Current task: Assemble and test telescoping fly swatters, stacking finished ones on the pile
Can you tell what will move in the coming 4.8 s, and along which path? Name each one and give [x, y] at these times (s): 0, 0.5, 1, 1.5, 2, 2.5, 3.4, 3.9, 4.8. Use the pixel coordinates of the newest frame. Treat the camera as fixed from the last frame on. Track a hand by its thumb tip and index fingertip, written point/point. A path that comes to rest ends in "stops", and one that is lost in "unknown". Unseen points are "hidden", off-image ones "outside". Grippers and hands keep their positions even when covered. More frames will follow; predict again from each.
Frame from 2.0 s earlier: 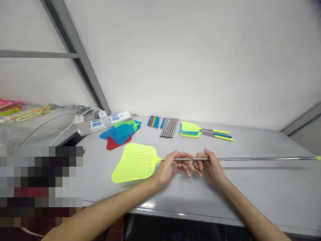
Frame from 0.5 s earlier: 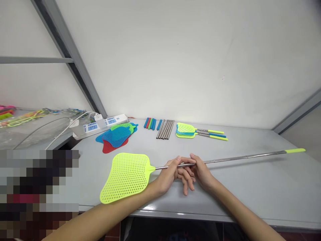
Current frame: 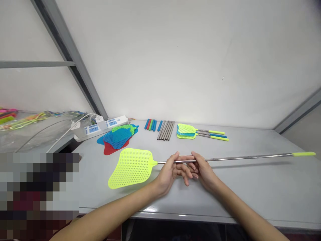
extended neon yellow telescoping fly swatter: [211, 159] [220, 162] stops
left hand: [178, 153]/[194, 159] [155, 148]/[171, 155] [154, 148]/[164, 151] [159, 149]/[165, 155] [158, 149]/[169, 157] [159, 150]/[170, 159] [162, 151]/[172, 160] [159, 151]/[172, 161] [164, 152]/[173, 161]
right hand: [192, 152]/[196, 169] [191, 152]/[196, 168] [191, 152]/[195, 168] [191, 152]/[194, 168] [191, 152]/[195, 169] [191, 152]/[194, 170] [189, 153]/[191, 171] stops

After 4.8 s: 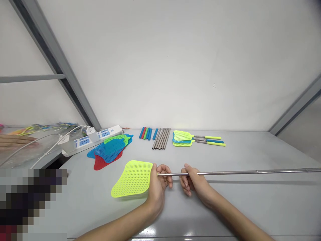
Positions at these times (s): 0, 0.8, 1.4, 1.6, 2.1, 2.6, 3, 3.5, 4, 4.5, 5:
extended neon yellow telescoping fly swatter: [217, 173] [217, 173] [216, 174] [216, 174] [215, 176] [217, 177] [218, 177] [208, 166] [205, 167] [210, 166] [214, 171]
left hand: [159, 163]/[169, 174] [158, 163]/[169, 174] [158, 164]/[169, 174] [158, 164]/[170, 174] [158, 165]/[172, 176] [162, 166]/[178, 176] [162, 165]/[176, 176] [152, 160]/[166, 169] [155, 155]/[169, 164] [158, 159]/[171, 168] [164, 164]/[177, 179]
right hand: [184, 163]/[187, 184] [183, 163]/[187, 185] [182, 164]/[184, 186] [182, 165]/[184, 186] [181, 166]/[182, 188] [181, 167]/[180, 191] [180, 167]/[180, 190] [194, 160]/[199, 177] [193, 159]/[203, 178] [192, 159]/[201, 180] [188, 162]/[195, 185]

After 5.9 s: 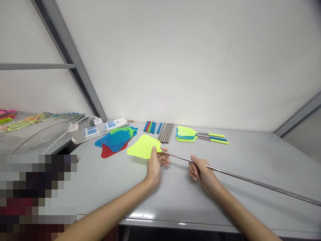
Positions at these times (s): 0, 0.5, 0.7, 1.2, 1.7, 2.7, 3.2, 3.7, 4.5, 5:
extended neon yellow telescoping fly swatter: [216, 169] [215, 168] [215, 167] [213, 166] [210, 161] [198, 161] [197, 161] [199, 162] [199, 163] [204, 166]
left hand: [157, 147]/[166, 150] [157, 154]/[167, 157] [156, 155]/[167, 158] [156, 150]/[166, 153] [158, 147]/[164, 150] [162, 154]/[163, 166] [165, 154]/[168, 167] [165, 153]/[167, 164] [167, 155]/[169, 167] [167, 159]/[170, 171]
right hand: [192, 157]/[198, 175] [191, 158]/[190, 180] [191, 158]/[190, 180] [192, 155]/[190, 176] [201, 151]/[206, 167] [200, 153]/[200, 166] [200, 153]/[198, 165] [199, 153]/[198, 166] [198, 153]/[190, 169] [194, 157]/[186, 174]

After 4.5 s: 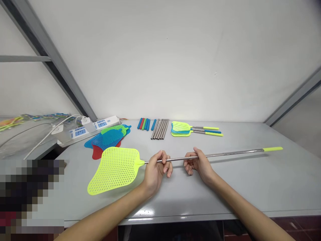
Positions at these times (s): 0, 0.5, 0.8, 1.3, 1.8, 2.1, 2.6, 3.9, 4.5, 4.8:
extended neon yellow telescoping fly swatter: [195, 157] [199, 159] [195, 161] [197, 165] [199, 167] [197, 168] [196, 162] [200, 157] stops
left hand: [162, 151]/[164, 163] [163, 156]/[165, 167] [164, 158]/[167, 171] [167, 160]/[167, 174] [169, 160]/[168, 174] [170, 161]/[169, 174] [166, 153]/[169, 167] [148, 149]/[158, 157] [146, 143]/[153, 149] [151, 147]/[158, 154]
right hand: [193, 147]/[186, 163] [189, 152]/[182, 169] [188, 155]/[181, 173] [184, 161]/[187, 182] [182, 161]/[186, 181] [181, 160]/[185, 180] [182, 156]/[190, 169] [203, 148]/[205, 162] stops

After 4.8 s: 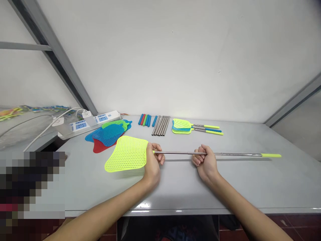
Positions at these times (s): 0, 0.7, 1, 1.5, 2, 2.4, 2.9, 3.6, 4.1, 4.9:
extended neon yellow telescoping fly swatter: [200, 153] [202, 158] [201, 157] [202, 159] [200, 159] [202, 161] [200, 161] [198, 158] [204, 156] [199, 155]
left hand: [153, 143]/[159, 150] [152, 149]/[155, 154] [151, 149]/[154, 155] [150, 149]/[153, 156] [150, 149]/[155, 156] [153, 150]/[159, 159] [154, 152]/[161, 160] [163, 150]/[168, 158] [165, 149]/[173, 157] [165, 158]/[167, 158]
right hand: [202, 145]/[206, 157] [199, 148]/[202, 160] [197, 148]/[200, 160] [194, 148]/[197, 161] [192, 148]/[194, 160] [191, 149]/[193, 165] [189, 150]/[190, 165] [191, 149]/[192, 163] stops

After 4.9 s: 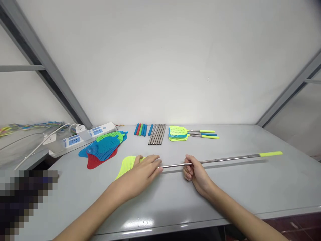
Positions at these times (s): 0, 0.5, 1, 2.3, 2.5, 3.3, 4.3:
extended neon yellow telescoping fly swatter: [197, 163] [196, 154] [193, 150] [194, 161] [193, 160] [194, 156] [193, 156]
left hand: [162, 169]/[165, 168] [165, 168]/[159, 178] [164, 163]/[162, 172] [167, 169]/[161, 178] [166, 169]/[161, 179] [167, 169]/[164, 179] [169, 171]/[165, 180]
right hand: [187, 156]/[191, 169] [194, 144]/[190, 152] [200, 138]/[206, 145] [199, 148]/[202, 160] [197, 148]/[201, 161] [195, 143]/[200, 155] [196, 142]/[202, 153]

